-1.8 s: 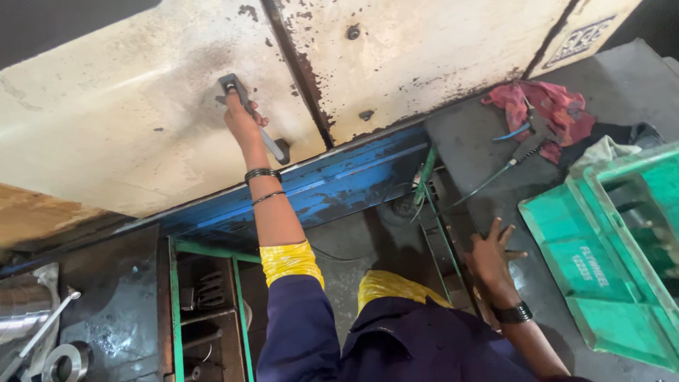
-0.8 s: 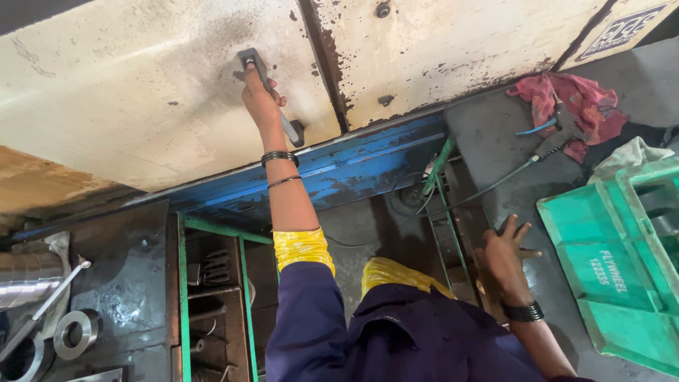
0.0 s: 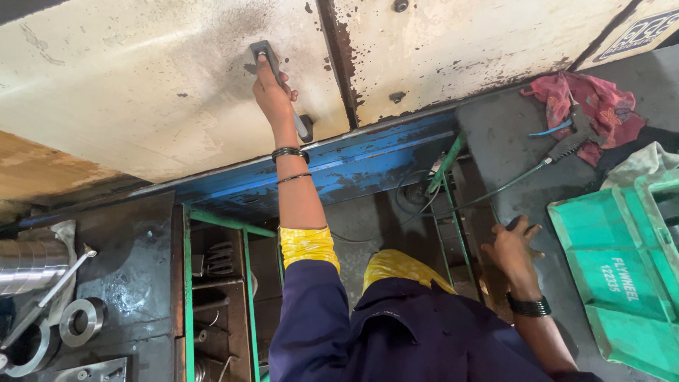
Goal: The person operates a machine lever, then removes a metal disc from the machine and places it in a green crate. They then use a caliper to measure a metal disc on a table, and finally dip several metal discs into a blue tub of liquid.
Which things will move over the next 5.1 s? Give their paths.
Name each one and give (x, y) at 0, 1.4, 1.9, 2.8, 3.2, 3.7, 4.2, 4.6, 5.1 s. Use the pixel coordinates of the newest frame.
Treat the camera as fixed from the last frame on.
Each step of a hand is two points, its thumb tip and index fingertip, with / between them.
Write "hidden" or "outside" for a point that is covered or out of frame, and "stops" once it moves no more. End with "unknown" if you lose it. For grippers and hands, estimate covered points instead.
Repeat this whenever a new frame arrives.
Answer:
right hand: (484, 249)/(494, 229) (492, 242)/(512, 210) (491, 245)/(507, 220) (485, 246)/(501, 222) (484, 246)/(500, 223) stops

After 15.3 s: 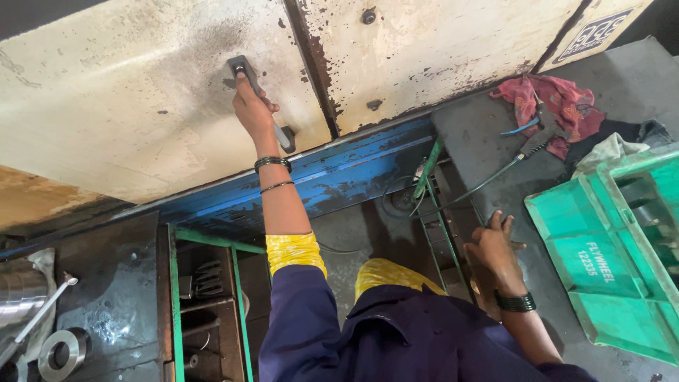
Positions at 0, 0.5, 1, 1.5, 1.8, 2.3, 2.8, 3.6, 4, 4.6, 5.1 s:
left hand: (238, 75)/(260, 87) (238, 75)/(260, 88) (242, 72)/(264, 87) (246, 66)/(266, 90) (250, 69)/(269, 94) (244, 65)/(261, 88) stops
right hand: (467, 247)/(472, 235) (467, 251)/(472, 239) (463, 247)/(465, 230) (478, 253)/(484, 240) (481, 257)/(492, 247) (490, 282)/(503, 276) (489, 271)/(498, 272) (490, 286)/(506, 286) (490, 284)/(503, 287) (486, 291)/(501, 295) (485, 292)/(496, 292)

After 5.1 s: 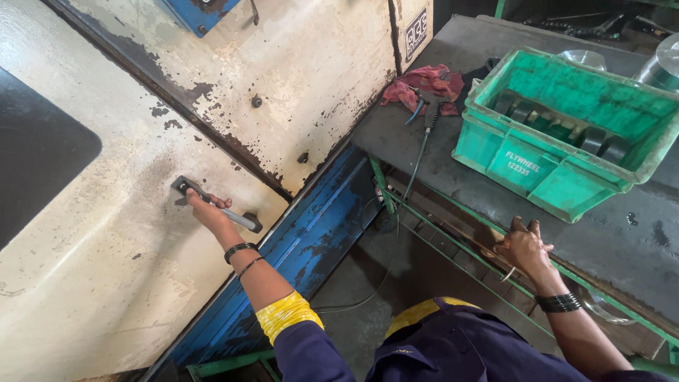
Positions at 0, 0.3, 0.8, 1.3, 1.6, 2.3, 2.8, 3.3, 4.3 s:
right hand: (494, 250)/(501, 245) (493, 250)/(498, 244) (494, 251)/(501, 243) (495, 252)/(502, 245) (494, 247)/(502, 241) (496, 248)/(504, 243) (495, 249)/(502, 244) (496, 249)/(504, 245) (496, 234)/(507, 233)

